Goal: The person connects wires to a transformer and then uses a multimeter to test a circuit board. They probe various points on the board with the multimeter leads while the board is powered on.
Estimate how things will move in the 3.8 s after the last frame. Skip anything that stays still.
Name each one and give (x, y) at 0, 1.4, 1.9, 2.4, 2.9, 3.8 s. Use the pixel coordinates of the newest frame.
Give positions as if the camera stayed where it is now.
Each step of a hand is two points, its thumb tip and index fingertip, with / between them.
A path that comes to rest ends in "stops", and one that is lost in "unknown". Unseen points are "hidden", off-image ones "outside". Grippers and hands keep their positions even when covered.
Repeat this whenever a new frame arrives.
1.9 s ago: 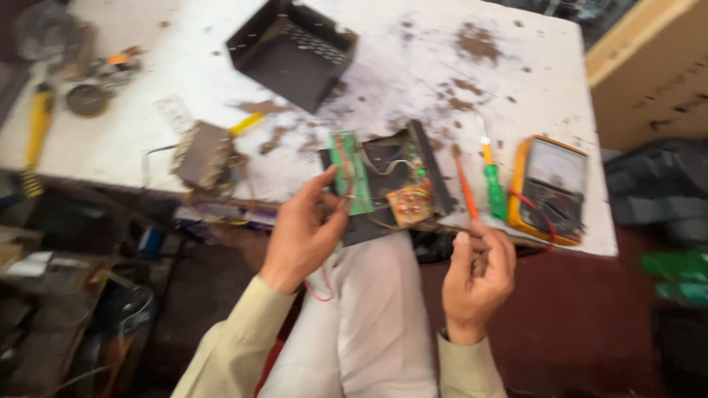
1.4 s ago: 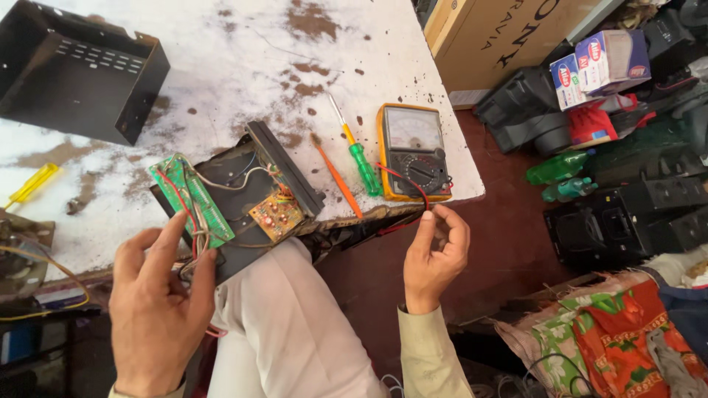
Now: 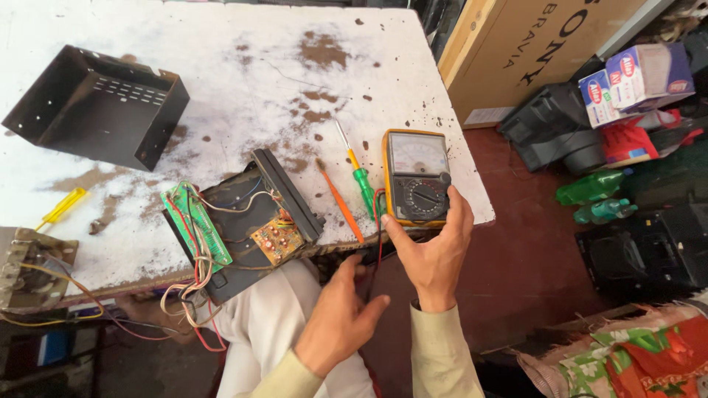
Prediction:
yellow analog multimeter: (418, 178) (473, 235) (376, 206) (364, 183) stops
green-handled screwdriver: (361, 178) (356, 149) (310, 99) (305, 110) stops
orange toothbrush: (341, 202) (345, 148) (320, 137) (290, 124) stops
red test probe with lead: (378, 238) (378, 238) (386, 243) (392, 249) (409, 232) hidden
left hand: (385, 300)/(359, 256) (386, 199)/(365, 177) (326, 125)/(319, 122) (350, 259)/(345, 237) (366, 317)/(373, 286) (361, 288)/(341, 240)
right hand: (387, 220)/(453, 187) (523, 275)/(505, 247) (355, 254)/(394, 228) (417, 221)/(420, 207) (425, 208)/(422, 203) (358, 200)/(392, 212)

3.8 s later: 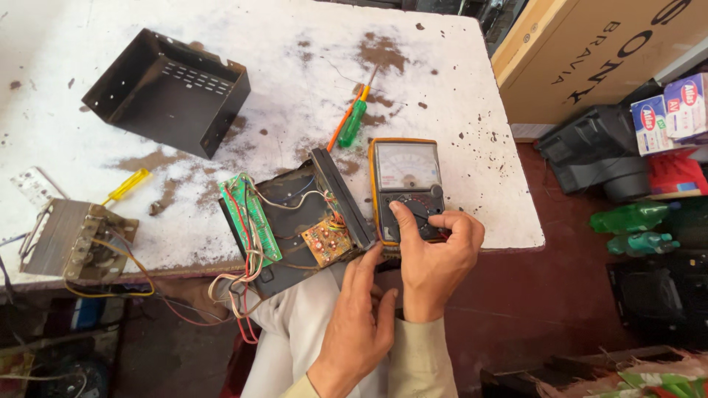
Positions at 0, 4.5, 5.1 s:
black test probe with lead: hidden (237, 286) (230, 270)
left hand: (391, 295)/(376, 244) (267, 265)/(262, 254) (259, 259)/(255, 250)
right hand: (398, 207)/(431, 222) (488, 230)/(500, 221) (520, 260)/(532, 249)

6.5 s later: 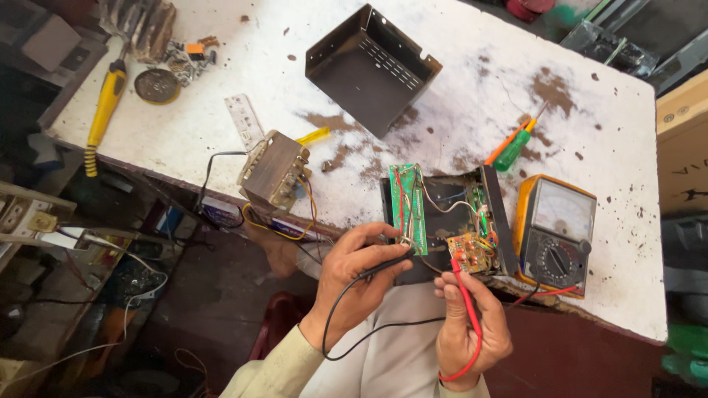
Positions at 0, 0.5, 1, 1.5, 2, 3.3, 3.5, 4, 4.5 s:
red test probe with lead: (462, 287) (448, 216) (429, 188) (426, 189) (425, 189) (407, 192) (406, 192) (420, 192) (456, 199)
black test probe with lead: (385, 264) (390, 257) (385, 255) (381, 256) (381, 255) (353, 257) (353, 257) (368, 256) (357, 224)
left hand: (407, 266)/(404, 248) (411, 262)/(407, 245) (408, 258)/(405, 243) (405, 260)/(401, 244) (403, 260)/(399, 244) (379, 260)/(377, 246) (379, 260)/(377, 246) (394, 260)/(391, 245) (385, 224)/(381, 215)
right hand: (452, 284)/(465, 271) (449, 217)/(447, 206) (423, 178)/(423, 177) (417, 179)/(417, 174) (416, 179)/(417, 175) (397, 181)/(398, 176) (398, 180)/(398, 176) (409, 180)/(411, 175) (452, 198)/(452, 186)

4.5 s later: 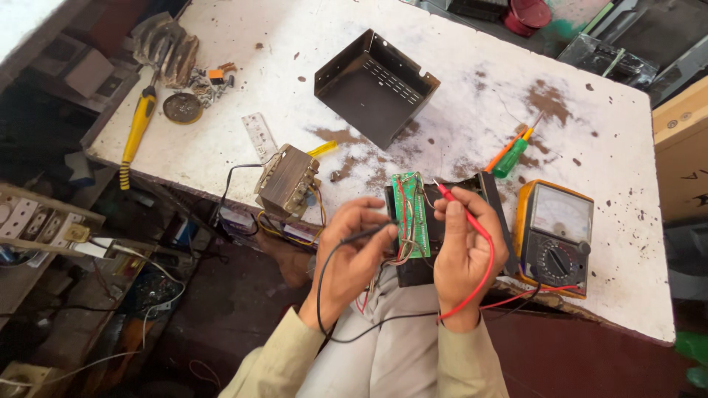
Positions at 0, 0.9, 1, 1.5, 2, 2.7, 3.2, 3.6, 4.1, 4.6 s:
red test probe with lead: (459, 206) (442, 246) (444, 243) (445, 243) (442, 231) (430, 227) (416, 230) (412, 230) (429, 228) (445, 240)
black test probe with lead: (365, 232) (365, 205) (366, 206) (370, 209) (371, 208) (371, 208) (355, 210) (352, 210) (365, 209) (371, 209)
green circuit board: (410, 216) (410, 215) (410, 215) (410, 215) (410, 214) (410, 210) (407, 201) (408, 201) (409, 213) (410, 214)
left hand: (392, 232)/(388, 223) (390, 208)/(382, 206) (391, 211)/(384, 209) (397, 214)/(395, 211) (396, 214)/(396, 209) (396, 215)/(397, 207) (381, 220)/(384, 197) (375, 219)/(373, 216) (390, 216)/(388, 213) (395, 215)/(394, 213)
right hand: (455, 205)/(454, 193) (437, 244)/(440, 232) (441, 244)/(443, 231) (444, 246)/(445, 232) (435, 230)/(442, 220) (421, 217)/(426, 216) (409, 221)/(412, 219) (404, 221)/(408, 218) (428, 224)/(432, 219) (441, 234)/(443, 226)

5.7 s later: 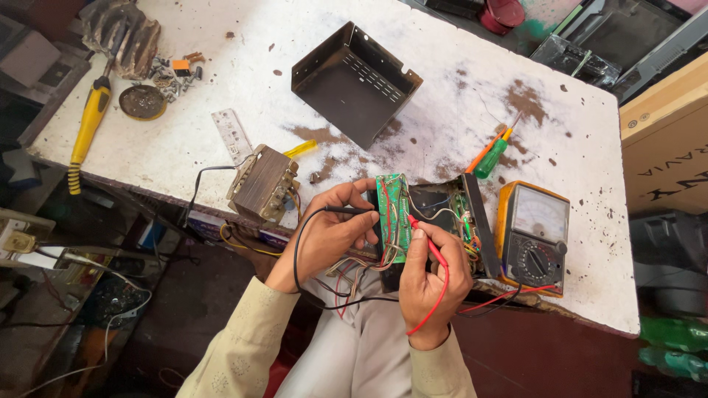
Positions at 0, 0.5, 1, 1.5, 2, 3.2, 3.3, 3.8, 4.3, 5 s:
left hand: (375, 216)/(378, 205) (373, 217)/(375, 209) (374, 217)/(371, 214) (375, 216)/(378, 203) (374, 216)/(374, 211) (375, 216)/(377, 208) (375, 216)/(376, 209) (375, 216)/(380, 200) (370, 218)/(371, 205) (365, 217)/(367, 197)

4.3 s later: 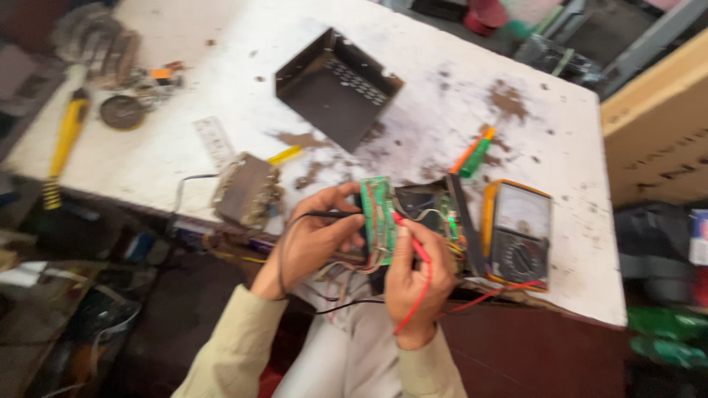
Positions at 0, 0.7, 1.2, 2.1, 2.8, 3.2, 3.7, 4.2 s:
red test probe with lead: (413, 238) (407, 238) (414, 238) (414, 234) (427, 258) stops
right hand: (403, 228)/(404, 221) (400, 229)/(400, 222) (404, 229)/(407, 221) (404, 225)/(408, 218) (420, 251)/(421, 242) (418, 253)/(419, 246) stops

